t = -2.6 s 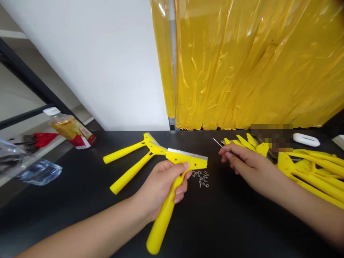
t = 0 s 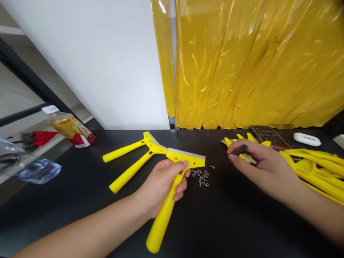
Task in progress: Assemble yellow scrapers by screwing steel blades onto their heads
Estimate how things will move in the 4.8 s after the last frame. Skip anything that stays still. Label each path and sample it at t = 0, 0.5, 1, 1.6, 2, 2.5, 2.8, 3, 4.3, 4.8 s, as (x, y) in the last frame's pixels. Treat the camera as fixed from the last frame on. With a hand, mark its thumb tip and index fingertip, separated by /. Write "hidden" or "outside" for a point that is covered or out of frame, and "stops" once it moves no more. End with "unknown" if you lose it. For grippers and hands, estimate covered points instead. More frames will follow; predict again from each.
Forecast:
yellow scraper with steel blade: (173, 189) (173, 190) (173, 190) (173, 190) (173, 190) (173, 191) (173, 191) (173, 191) (177, 196) (177, 196)
small silver screw: hidden hidden hidden (213, 169) (213, 169) (217, 167) (217, 164) (215, 161) (203, 174) (203, 175)
left hand: (190, 161)/(187, 176) (190, 162)/(188, 177) (191, 163)/(188, 178) (191, 162)/(188, 177) (192, 163)/(187, 177) (192, 163)/(188, 178) (192, 163)/(188, 178) (192, 163)/(189, 178) (198, 172)/(193, 185) (199, 173)/(194, 186)
right hand: (231, 154)/(229, 156) (232, 156)/(229, 158) (229, 160)/(226, 160) (229, 154)/(228, 154) (232, 157)/(230, 159) (233, 152)/(232, 153) (232, 148)/(232, 149) (232, 150)/(232, 149) (233, 153)/(232, 156) (232, 156)/(231, 153)

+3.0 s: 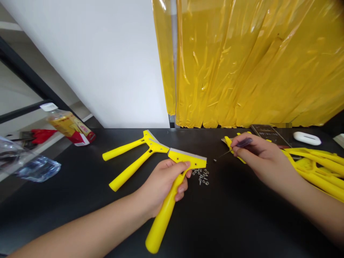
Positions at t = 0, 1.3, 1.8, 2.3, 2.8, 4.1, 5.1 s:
yellow scraper with steel blade: (173, 189) (177, 194) (177, 195) stops
small screwdriver with dark handle: (235, 147) (233, 155) (234, 154) (238, 159) (241, 166) (235, 186) (233, 182)
small silver screw: (215, 160) (203, 173) (203, 174) (203, 173) (203, 174) stops
left hand: (192, 162)/(189, 177) (199, 171)/(193, 184) (199, 171)/(194, 185) (198, 171)/(194, 185) (199, 172)/(194, 185) (198, 173)/(192, 185) (196, 172)/(191, 183)
right hand: (232, 149)/(232, 148) (234, 152)/(232, 155) (233, 155)/(232, 152) (238, 161)/(236, 157) (239, 168)/(237, 165) (233, 191)/(231, 185) (231, 188)/(234, 184)

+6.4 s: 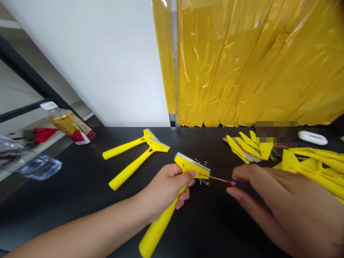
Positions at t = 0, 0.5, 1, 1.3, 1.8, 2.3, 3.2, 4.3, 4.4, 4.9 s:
yellow scraper with steel blade: (175, 196) (175, 197) (175, 197) (175, 196) (177, 185) (181, 167) (177, 177) (181, 180) (186, 185) (180, 180)
small screwdriver with dark handle: (233, 183) (232, 185) (233, 187) (233, 184) (230, 172) (225, 172) (218, 189) (217, 176) (222, 176) (224, 189)
small silver screw: (200, 174) (200, 175) (200, 175) (200, 174) (195, 157) (197, 157) (200, 157) (206, 162) (214, 169) (206, 160)
left hand: (197, 171)/(190, 183) (197, 172)/(190, 185) (198, 173)/(191, 186) (198, 171)/(189, 184) (192, 157)/(190, 175) (191, 164)/(191, 182) (187, 153)/(185, 161) (192, 156)/(194, 168) (195, 160)/(198, 174) (187, 153)/(189, 166)
right hand: (235, 190)/(236, 186) (233, 190)/(230, 187) (234, 190)/(232, 187) (232, 190)/(243, 200) (231, 180)/(232, 185) (229, 177)/(233, 193) (217, 185)/(209, 186) (215, 178)/(214, 181) (213, 177)/(214, 182) (219, 187)/(212, 186)

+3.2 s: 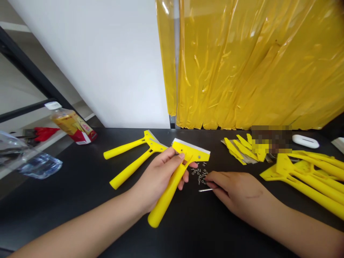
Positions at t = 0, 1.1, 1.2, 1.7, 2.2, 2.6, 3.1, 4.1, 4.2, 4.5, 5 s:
yellow scraper with steel blade: (177, 176) (181, 178) (185, 182) (180, 178) (183, 182) (212, 210) (207, 202) (178, 173) (177, 171) (173, 166) (174, 166)
small screwdriver with dark handle: (216, 188) (215, 176) (220, 175) (222, 188) (219, 175) (234, 173) (232, 174) (224, 156) (223, 155) (232, 161) (220, 160)
small silver screw: (199, 157) (205, 161) (213, 167) (204, 159) (209, 164) (238, 221) (227, 213) (203, 159) (200, 156) (193, 150) (194, 151)
left hand: (187, 153)/(185, 161) (192, 156)/(193, 167) (194, 159)/(197, 172) (187, 153)/(189, 165) (192, 158)/(197, 172) (222, 200)/(223, 219) (215, 195)/(214, 210) (188, 151)/(185, 157) (185, 149)/(182, 154) (180, 146)/(176, 150) (181, 145)/(179, 150)
right hand: (215, 185)/(207, 185) (214, 177)/(212, 181) (211, 177)/(212, 181) (217, 186)/(211, 185) (214, 177)/(213, 182) (217, 184)/(216, 192) (218, 184)/(214, 189) (220, 159)/(214, 159) (221, 159)/(214, 155) (226, 163)/(223, 160) (219, 153)/(218, 159)

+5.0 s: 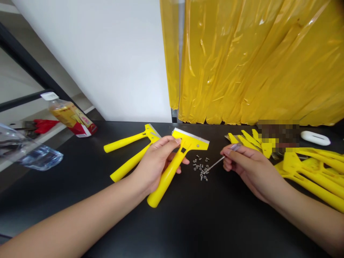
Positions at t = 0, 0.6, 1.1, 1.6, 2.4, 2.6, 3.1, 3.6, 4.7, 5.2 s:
yellow scraper with steel blade: (176, 161) (177, 161) (177, 162) (176, 162) (177, 162) (177, 162) (180, 168) (186, 183) (189, 186) (188, 189)
small screwdriver with dark handle: (225, 156) (222, 159) (222, 159) (222, 159) (223, 158) (223, 159) (234, 158) (237, 151) (235, 153) (233, 155)
small silver screw: (198, 146) (199, 146) (199, 146) (199, 146) (199, 147) (199, 147) (203, 155) (214, 179) (217, 185) (217, 190)
small silver screw: hidden hidden hidden hidden hidden (205, 176) (204, 177) (203, 166) (202, 166) (201, 168)
left hand: (184, 140)/(181, 145) (184, 140)/(181, 145) (184, 140)/(182, 145) (184, 140)/(182, 146) (184, 140)/(181, 146) (185, 140)/(182, 146) (188, 146)/(186, 152) (200, 162)/(199, 168) (202, 165)/(202, 173) (204, 169)/(200, 178)
right hand: (224, 149)/(222, 155) (219, 152)/(218, 158) (219, 153)/(217, 159) (221, 152)/(219, 157) (221, 153)/(220, 158) (221, 153)/(220, 158) (235, 151)/(229, 153) (240, 148)/(234, 149) (237, 150)/(232, 151) (235, 152)/(229, 154)

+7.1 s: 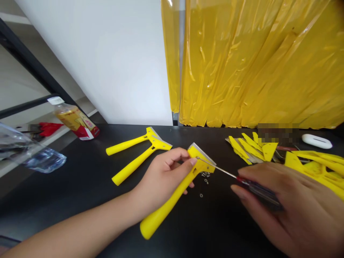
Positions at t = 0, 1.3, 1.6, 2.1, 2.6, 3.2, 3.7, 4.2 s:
yellow scraper with steel blade: (182, 185) (171, 177) (171, 179) (171, 181) (176, 186) (174, 183) stops
small screwdriver with dark handle: hidden (225, 171) (224, 168) (224, 173) (234, 176) (230, 171) (228, 170) (226, 170)
small silver screw: (197, 158) (191, 153) (191, 153) (191, 156) (195, 160) (192, 156) stops
left hand: (199, 160)/(194, 167) (188, 156)/(185, 165) (188, 158)/(185, 167) (188, 159)/(182, 168) (193, 162)/(190, 171) (191, 159)/(187, 166) stops

